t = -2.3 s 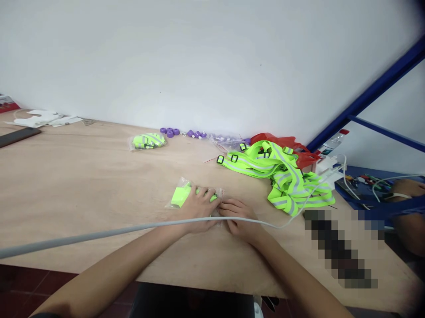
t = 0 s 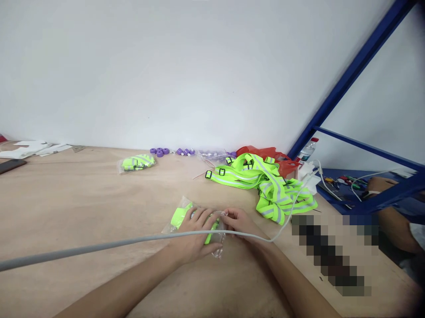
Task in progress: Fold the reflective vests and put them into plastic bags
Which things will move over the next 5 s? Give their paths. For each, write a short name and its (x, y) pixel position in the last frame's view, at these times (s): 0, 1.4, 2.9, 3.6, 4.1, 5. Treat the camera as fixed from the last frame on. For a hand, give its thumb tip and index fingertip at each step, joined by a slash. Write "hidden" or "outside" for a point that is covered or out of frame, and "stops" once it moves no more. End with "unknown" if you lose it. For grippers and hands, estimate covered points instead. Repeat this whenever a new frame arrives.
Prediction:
clear plastic bag with a folded neon reflective vest: (195, 224) (195, 215) (206, 243) (206, 244) (206, 245) (209, 251)
left hand: (221, 246)/(221, 215) (181, 189)/(186, 196) (199, 205)/(204, 207) (201, 207)/(206, 207) (202, 208)/(205, 211) (204, 211)/(200, 216)
right hand: (218, 214)/(223, 223) (211, 199)/(210, 194) (214, 202)/(214, 208) (214, 203)/(214, 210) (213, 203)/(213, 210) (206, 209)/(208, 213)

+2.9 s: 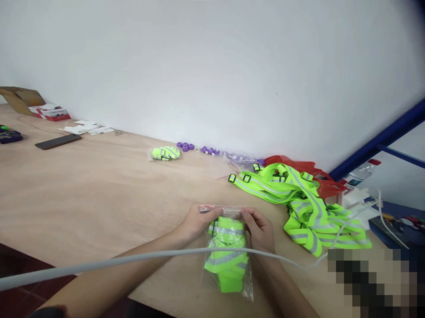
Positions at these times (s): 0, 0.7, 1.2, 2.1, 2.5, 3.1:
clear plastic bag with a folded neon reflective vest: (228, 251) (228, 253) (228, 254) (229, 261) (228, 264) (229, 255)
left hand: (227, 209)/(229, 212) (228, 211)/(230, 212) (229, 213)/(230, 216) (229, 216)/(222, 220) (231, 219)/(224, 220) (224, 208)/(218, 214)
right hand: (241, 209)/(238, 215) (242, 211)/(239, 218) (241, 211)/(238, 218) (232, 214)/(230, 219) (228, 219)/(225, 222) (233, 212)/(234, 219)

